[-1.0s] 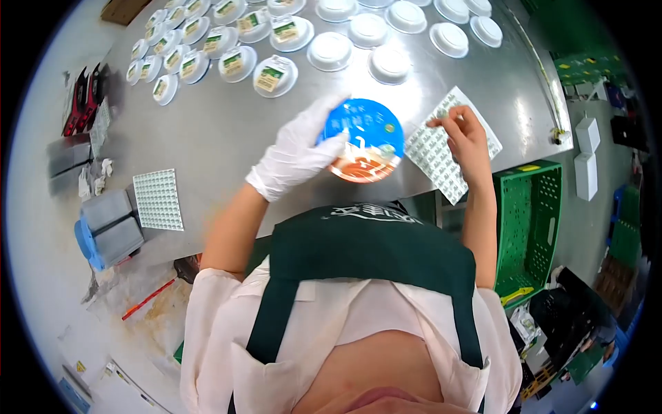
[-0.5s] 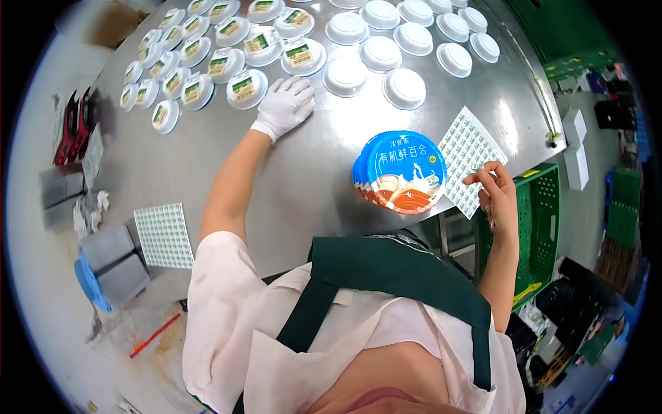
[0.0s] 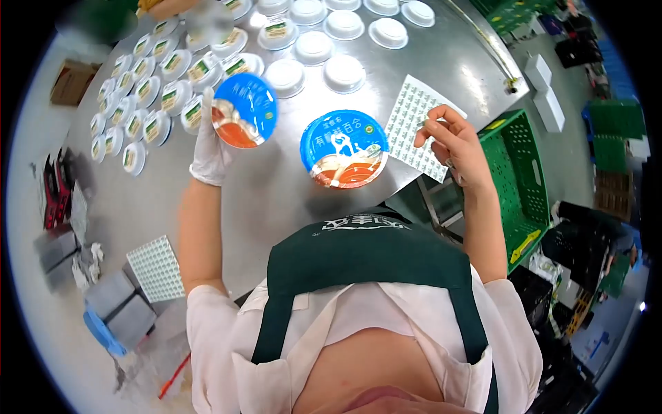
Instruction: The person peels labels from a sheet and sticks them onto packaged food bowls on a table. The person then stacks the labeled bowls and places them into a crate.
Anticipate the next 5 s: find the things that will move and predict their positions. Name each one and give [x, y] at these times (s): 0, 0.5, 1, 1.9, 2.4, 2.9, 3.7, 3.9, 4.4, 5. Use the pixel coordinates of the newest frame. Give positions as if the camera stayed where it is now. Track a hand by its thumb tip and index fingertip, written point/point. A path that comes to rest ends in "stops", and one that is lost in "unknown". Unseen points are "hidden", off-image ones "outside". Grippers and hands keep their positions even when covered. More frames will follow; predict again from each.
sealed food bowl with blue and orange lid: [243, 111] [327, 116] [348, 136] [340, 139] [342, 138] [342, 138] [342, 138] [342, 138] hidden hidden
sealed food bowl with blue and orange lid: [284, 78] [284, 78] [284, 78] [284, 78] [292, 76] [260, 94] [333, 140] [335, 125] [344, 131] [345, 130]
small green and white sticker: hidden [409, 140] [375, 153] hidden hidden hidden hidden hidden hidden hidden
small green and white sticker: hidden hidden hidden hidden hidden [438, 144] [428, 135] [402, 147] hidden hidden
left hand: [196, 101]/[228, 96] [291, 90]/[302, 98] [338, 155]/[335, 113] [354, 179]/[353, 154] [299, 87]/[303, 65] [228, 82]/[244, 72] [307, 111]/[306, 79] [301, 113]/[303, 75] [315, 143]/[308, 118] [355, 177]/[356, 147]
right hand: [427, 121]/[428, 123] [421, 138]/[417, 143] [385, 153]/[386, 161] [369, 132]/[388, 144] [452, 95]/[427, 118] [447, 119]/[438, 110] [426, 152]/[434, 118] [409, 146]/[416, 113] [384, 145]/[377, 115] [374, 139]/[399, 148]

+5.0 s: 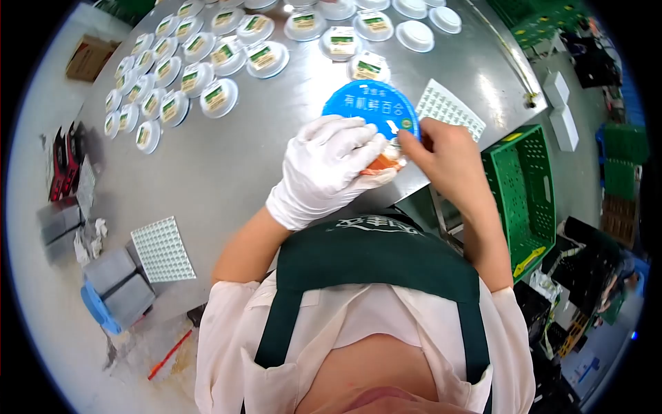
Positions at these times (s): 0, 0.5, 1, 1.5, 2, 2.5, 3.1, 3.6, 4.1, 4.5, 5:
sealed food bowl with blue and orange lid: [267, 59] [268, 57] [274, 57] [308, 56] [364, 102] [347, 98] [365, 108] [374, 108] [370, 103] [376, 107] [367, 100]
small green and white sticker: hidden hidden [462, 131] [448, 143] hidden hidden hidden [415, 118] hidden hidden hidden
left hand: [378, 173]/[383, 143] [264, 53]/[265, 41] [262, 40]/[272, 40] [263, 36]/[306, 17] [350, 86]/[338, 37] [365, 70]/[375, 43] [402, 86]/[399, 76] [386, 71]/[383, 59] [378, 155]/[396, 141] [376, 161]/[391, 134] [358, 112]/[345, 96]
right hand: [400, 137]/[422, 149] [468, 131]/[470, 143] [471, 105]/[462, 103] [437, 94]/[424, 106] [412, 82]/[420, 111] [444, 73]/[449, 102] [407, 117]/[423, 121] [431, 113]/[416, 89] [404, 121]/[399, 85] [408, 103]/[410, 84] [416, 104]/[397, 96]

